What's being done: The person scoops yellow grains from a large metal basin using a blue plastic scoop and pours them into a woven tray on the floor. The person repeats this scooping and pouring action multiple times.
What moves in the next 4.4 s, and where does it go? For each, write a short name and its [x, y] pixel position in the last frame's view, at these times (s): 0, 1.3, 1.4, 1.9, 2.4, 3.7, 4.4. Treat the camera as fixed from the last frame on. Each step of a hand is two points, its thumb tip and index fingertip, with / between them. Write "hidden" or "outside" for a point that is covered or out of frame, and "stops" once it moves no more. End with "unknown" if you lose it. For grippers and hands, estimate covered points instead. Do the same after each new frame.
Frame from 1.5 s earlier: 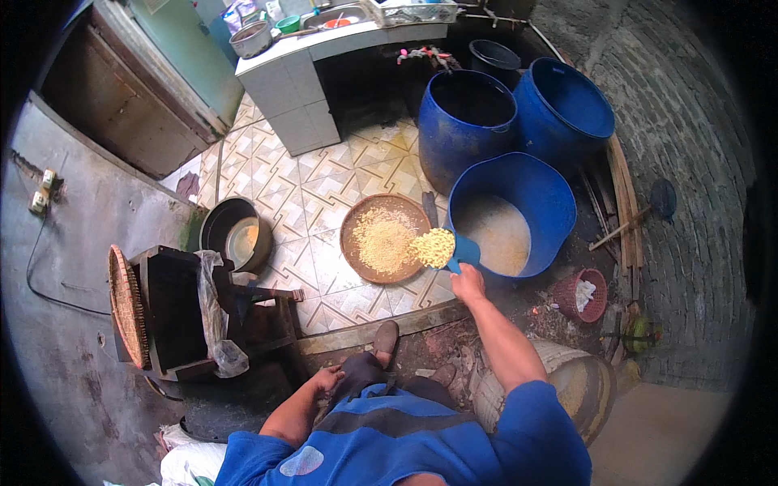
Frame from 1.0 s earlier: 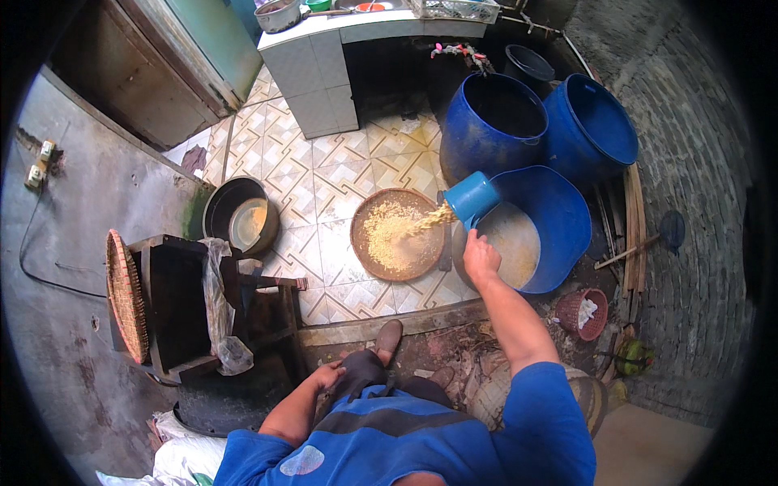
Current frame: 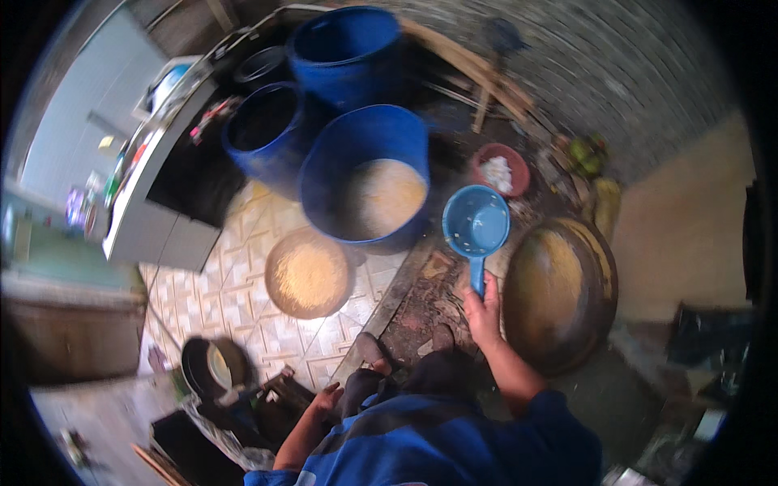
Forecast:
blue plastic scoop: [477, 225] [526, 287] [518, 284] [511, 288] [534, 287] [381, 262] [283, 237]
left hand: [342, 394]/[340, 387] [380, 404]/[384, 394] [376, 405]/[380, 396] [370, 399]/[375, 389] [376, 382]/[377, 379] [353, 394]/[347, 388] [336, 413]/[334, 409]
right hand: [469, 290]/[477, 276] [512, 293]/[512, 292] [503, 294]/[503, 292] [505, 300]/[505, 298] [537, 322]/[537, 320] [418, 298]/[415, 291] [304, 262]/[306, 257]

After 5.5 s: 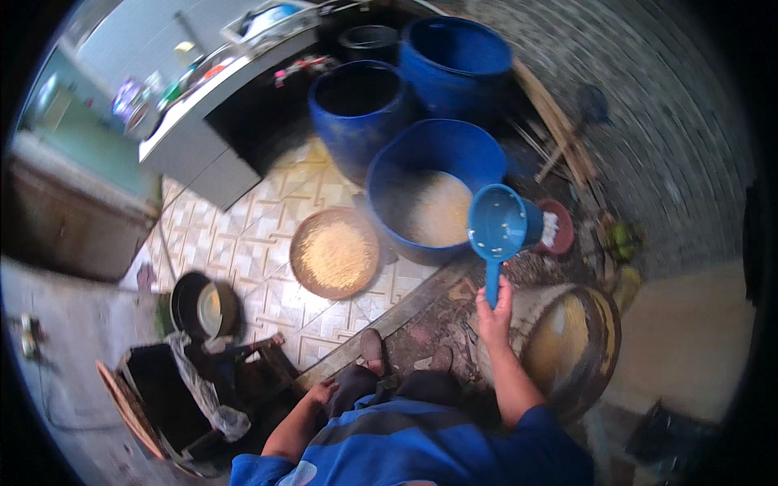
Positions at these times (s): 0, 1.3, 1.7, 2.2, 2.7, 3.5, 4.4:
blue plastic scoop: [502, 226] [510, 374] [501, 345] [531, 327] [568, 341] [482, 291] [344, 203]
left hand: [339, 385]/[334, 379] [383, 397]/[379, 383] [372, 398]/[373, 392] [373, 396]/[383, 389] [371, 382]/[377, 378] [363, 380]/[356, 372] [327, 392]/[325, 387]
right hand: [482, 295]/[493, 277] [488, 375]/[486, 377] [494, 347]/[493, 344] [524, 355]/[525, 352] [557, 375]/[558, 371] [500, 338]/[499, 330] [362, 240]/[363, 233]

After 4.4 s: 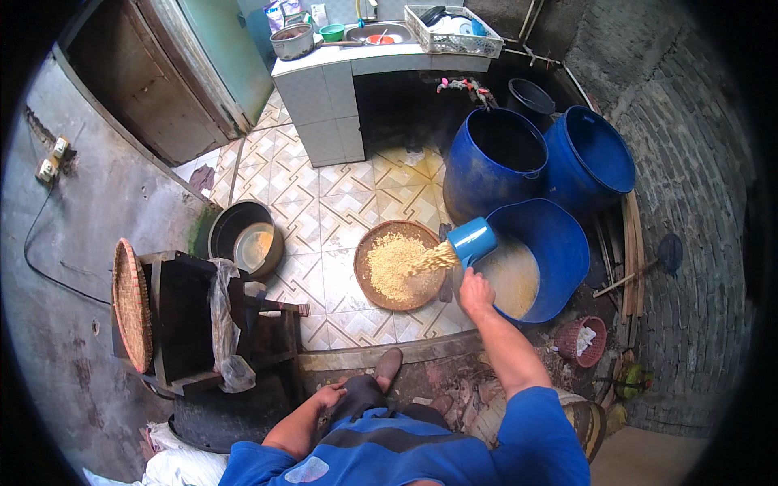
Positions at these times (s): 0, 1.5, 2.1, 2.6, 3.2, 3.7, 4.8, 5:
blue plastic scoop: [472, 241] [522, 459] [518, 447] [522, 416] [540, 419] [570, 441] [489, 315] [472, 288]
left hand: [347, 390]/[343, 384] [389, 390]/[399, 386] [394, 418]/[394, 406] [402, 423]/[401, 415] [387, 401]/[396, 399] [400, 399]/[404, 395] [364, 392]/[358, 384] [349, 392]/[345, 385]
right hand: [470, 281]/[472, 275] [517, 450]/[514, 451] [505, 436]/[504, 436] [509, 416]/[512, 415] [525, 439]/[524, 439] [549, 467]/[550, 464] [495, 349]/[495, 347] [471, 313]/[475, 311]

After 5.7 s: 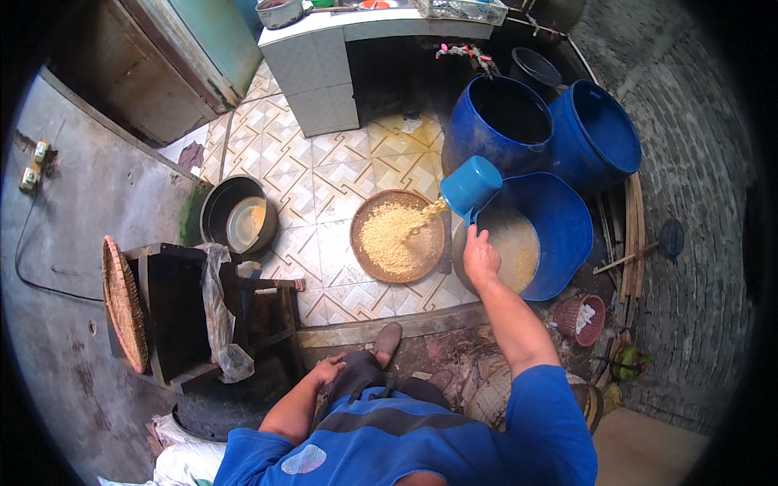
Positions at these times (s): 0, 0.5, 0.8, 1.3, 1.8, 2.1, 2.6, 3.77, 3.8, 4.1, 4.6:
blue plastic scoop: [470, 188] [520, 234] [613, 345] [524, 441] [495, 441] [489, 421] [501, 396] [578, 416] [578, 413] [551, 357] [477, 260]
left hand: [345, 364]/[342, 354] [351, 367]/[346, 359] [366, 365]/[360, 356] [407, 371]/[411, 363] [403, 393]/[403, 387] [405, 400]/[405, 392] [389, 399]/[388, 392] [402, 389]/[403, 379] [402, 389]/[402, 378] [392, 379]/[385, 368] [348, 379]/[342, 373]
right hand: [475, 245]/[477, 231] [496, 297]/[508, 278] [569, 376]/[580, 371] [503, 443]/[507, 440] [477, 434]/[475, 434] [479, 412]/[478, 411] [497, 398]/[495, 396] [554, 454]/[557, 447] [554, 451]/[558, 443] [544, 403]/[544, 392] [474, 286]/[480, 279]

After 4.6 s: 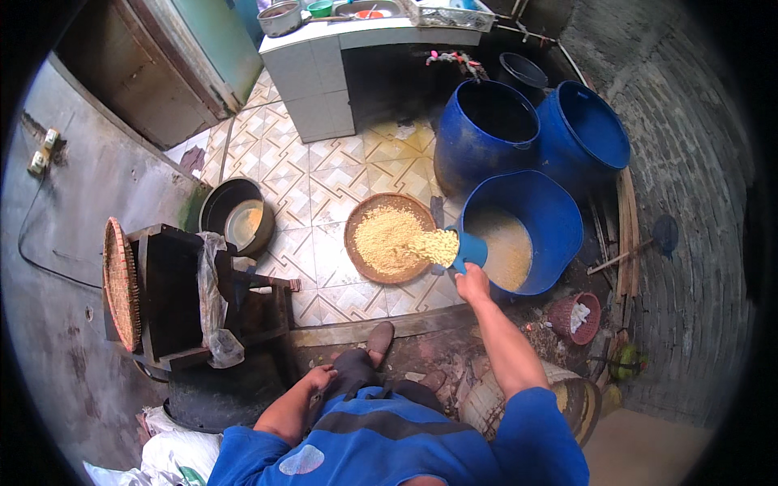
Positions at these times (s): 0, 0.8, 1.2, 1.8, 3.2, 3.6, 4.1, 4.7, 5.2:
blue plastic scoop: [462, 249] [455, 175] [530, 245] [515, 436] [517, 390] [535, 395] [563, 419] [565, 383] [461, 274]
left hand: [337, 371]/[332, 366] [333, 359]/[330, 353] [342, 357]/[337, 348] [377, 358]/[386, 355] [377, 391]/[381, 382] [385, 380]/[391, 376] [397, 367]/[399, 364] [380, 367]/[375, 356] [338, 365]/[332, 358]
right hand: [460, 275]/[466, 268] [463, 240]/[464, 221] [502, 309]/[517, 292] [508, 429]/[507, 430] [506, 393]/[506, 391] [520, 417]/[520, 416] [541, 446]/[541, 444] [546, 426]/[549, 420] [469, 302]/[469, 300]

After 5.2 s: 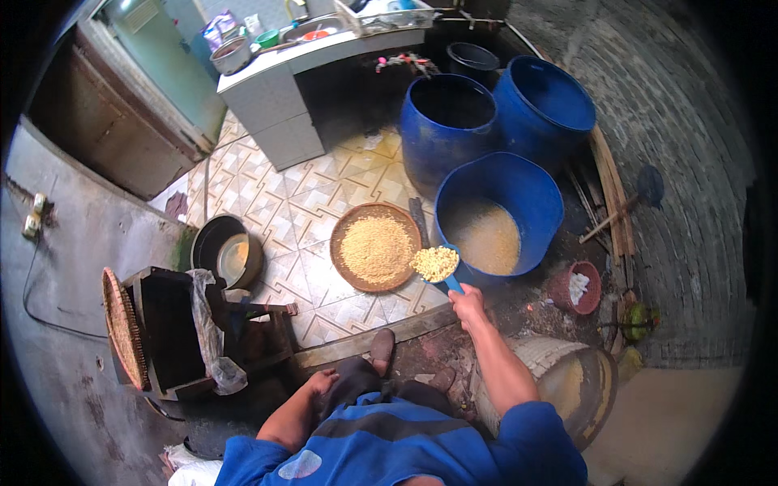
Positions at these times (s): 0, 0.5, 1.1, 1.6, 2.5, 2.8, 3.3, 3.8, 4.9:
blue plastic scoop: [438, 266] [423, 210] [428, 178] [595, 305] [520, 431] [508, 413] [511, 383] [547, 380] [507, 320]
left hand: [339, 376]/[333, 371] [329, 379]/[325, 375] [332, 371]/[328, 366] [352, 365]/[348, 359] [397, 386]/[395, 381] [388, 393]/[387, 380] [386, 396]/[387, 386] [389, 387]/[395, 383] [361, 370]/[357, 361]
right hand: [451, 293]/[452, 290] [426, 242]/[427, 240] [433, 242]/[433, 223] [556, 344]/[565, 338] [501, 425]/[501, 424] [492, 407]/[490, 407] [502, 387]/[500, 384] [535, 404]/[535, 402] [513, 365]/[514, 356]

